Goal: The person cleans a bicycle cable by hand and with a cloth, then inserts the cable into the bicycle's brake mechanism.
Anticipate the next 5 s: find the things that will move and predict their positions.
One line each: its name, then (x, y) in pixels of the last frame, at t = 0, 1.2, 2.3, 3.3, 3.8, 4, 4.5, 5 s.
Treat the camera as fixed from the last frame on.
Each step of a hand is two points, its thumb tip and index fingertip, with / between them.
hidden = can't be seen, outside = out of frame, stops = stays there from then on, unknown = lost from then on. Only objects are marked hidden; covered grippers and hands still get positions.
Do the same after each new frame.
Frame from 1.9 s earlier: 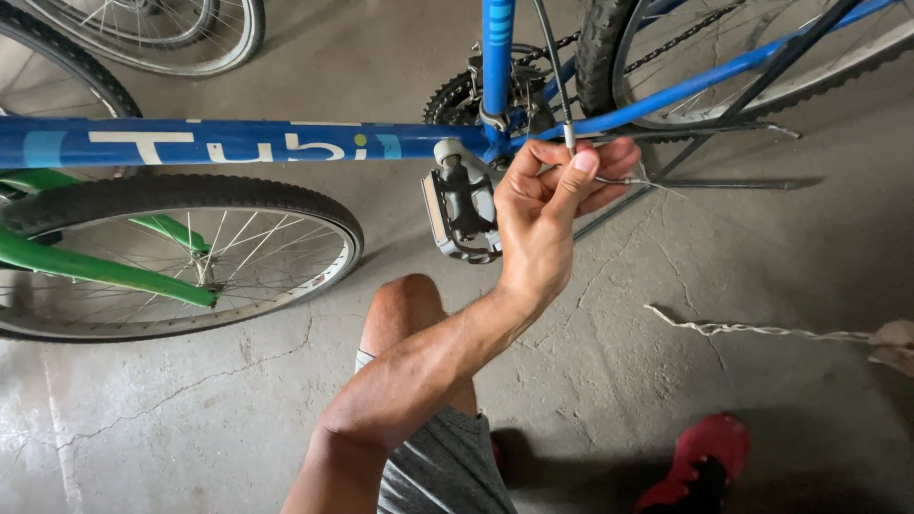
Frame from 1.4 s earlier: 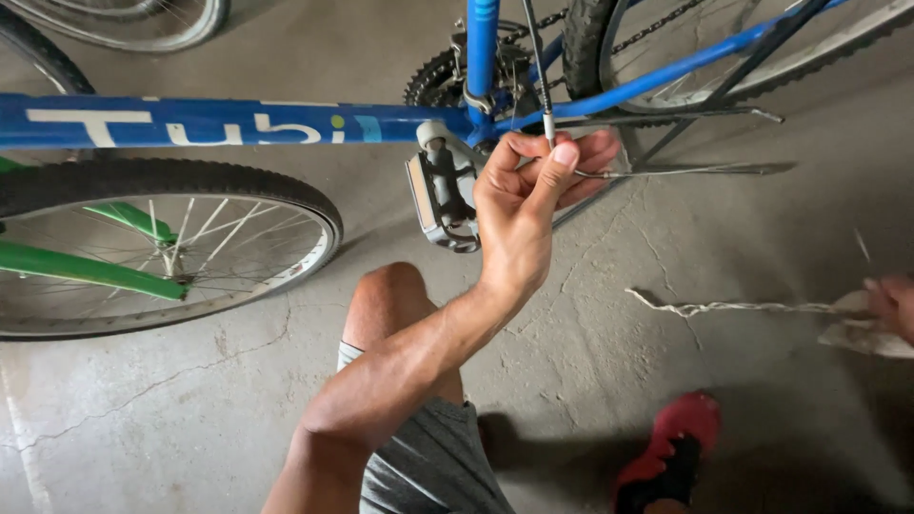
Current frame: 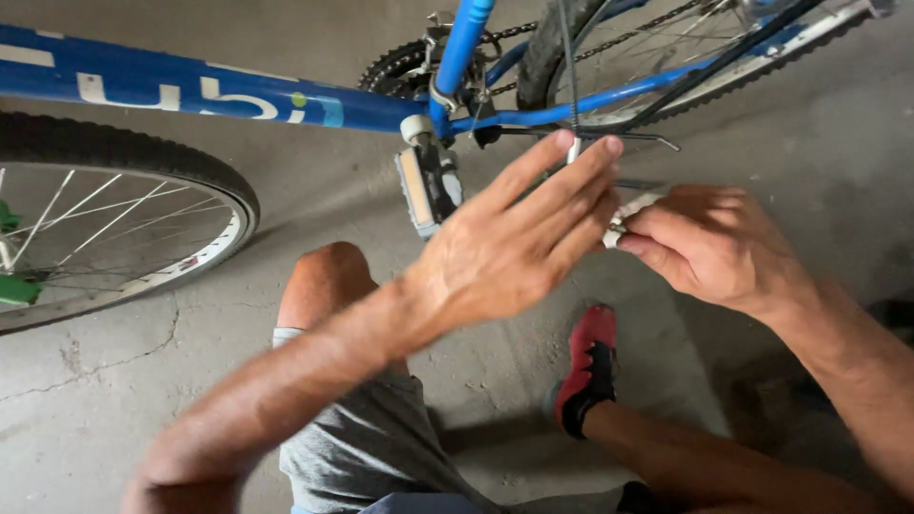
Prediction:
brake cable with black housing and metal tip: (574, 146) (550, 122) (565, 162) (588, 161) (565, 164) (557, 165) (555, 175) (549, 170)
dirty white cloth rag: (623, 223) (618, 234) (634, 197) (540, 184) (526, 180) (519, 180) (518, 175) (508, 178)
left hand: (596, 226)/(612, 194) (622, 255)/(537, 232) (578, 230)/(585, 203) (570, 228)/(595, 235) (549, 219)/(576, 224) (543, 218)/(571, 222) (534, 228)/(562, 227) (540, 222)/(564, 225)
right hand: (624, 241)/(635, 234) (610, 267)/(661, 259) (619, 264)/(628, 229) (576, 42)/(586, 93) (565, 43)/(586, 83) (559, 49)/(578, 86) (562, 45)/(570, 90) (545, 65)/(572, 104)

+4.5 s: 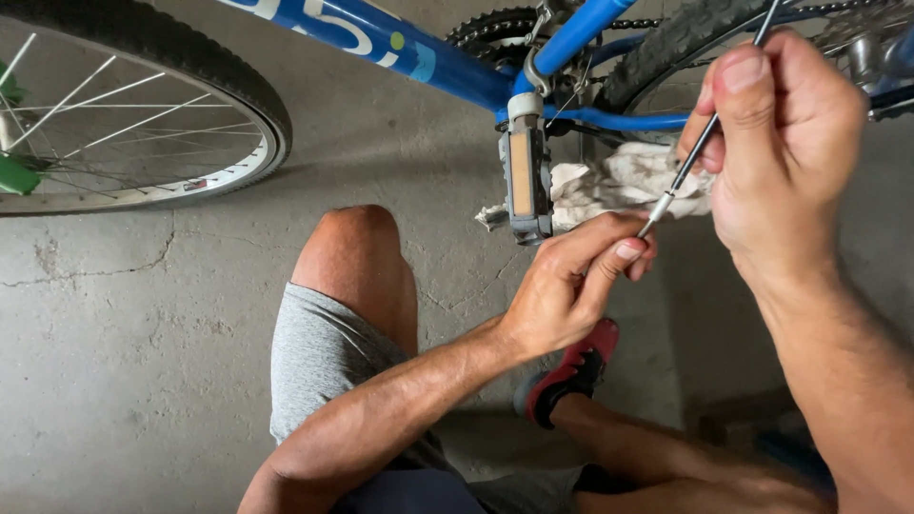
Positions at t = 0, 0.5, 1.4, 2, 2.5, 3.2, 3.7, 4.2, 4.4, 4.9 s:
brake cable with black housing and metal tip: (670, 194) (661, 187) (677, 184) (667, 186) (625, 164) (646, 160) (669, 171) (654, 164) (666, 167) (661, 169)
dirty white cloth rag: (623, 183) (611, 184) (620, 181) (618, 185) (654, 223) (674, 245) (697, 211) (664, 193) (680, 194) (683, 251)
left hand: (634, 245)/(655, 248) (637, 239)/(655, 246) (646, 227)/(661, 243) (642, 228)/(658, 250) (612, 209)/(639, 223) (644, 176)/(621, 224) (646, 194)/(648, 233) (635, 188)/(642, 219) (645, 193)/(656, 225) (664, 209)/(695, 222)
right hand: (735, 56)/(710, 107) (702, 73)/(706, 122) (714, 76)/(716, 110) (704, 81)/(691, 124) (654, 257)/(646, 260) (655, 258)/(691, 298) (698, 173)/(668, 131) (667, 106)/(666, 126) (693, 121)/(660, 117) (682, 262)/(660, 239)

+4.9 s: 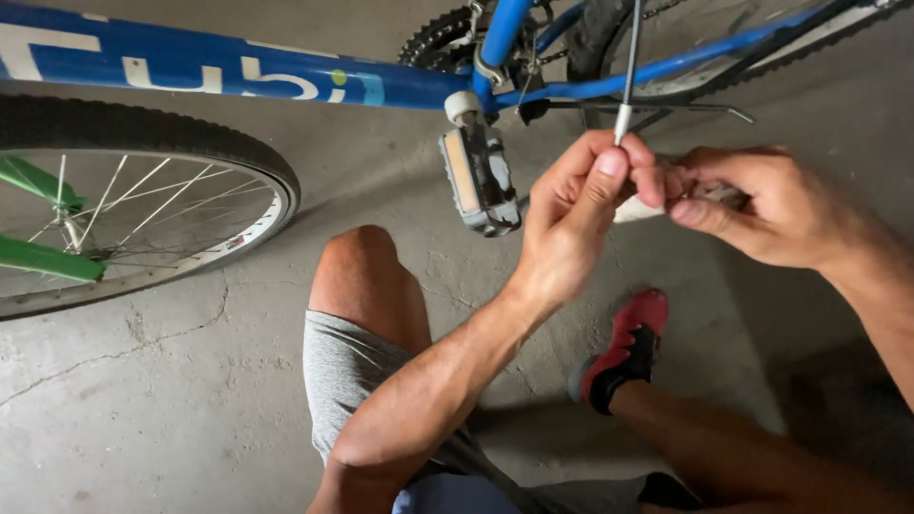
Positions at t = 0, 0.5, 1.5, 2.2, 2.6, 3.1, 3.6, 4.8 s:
brake cable with black housing and metal tip: (624, 119) (592, 117) (646, 113) (656, 152) (659, 148) (676, 84) (649, 68) (579, 118)
dirty white cloth rag: (683, 197) (673, 163) (590, 108) (603, 102) (604, 103) (601, 103) (574, 114) (659, 130)
left hand: (617, 159)/(654, 165) (592, 160)/(624, 166) (611, 154)/(642, 151) (608, 163)/(644, 175) (612, 153)/(646, 173) (615, 143)/(651, 162) (593, 124)/(628, 151) (575, 131)/(626, 111)
right hand: (681, 209)/(657, 190) (682, 148)/(651, 119) (647, 57)/(659, 56) (668, 117)/(690, 99) (670, 115)/(694, 95) (651, 98)/(675, 82) (626, 104)/(633, 77) (636, 157)/(675, 132)

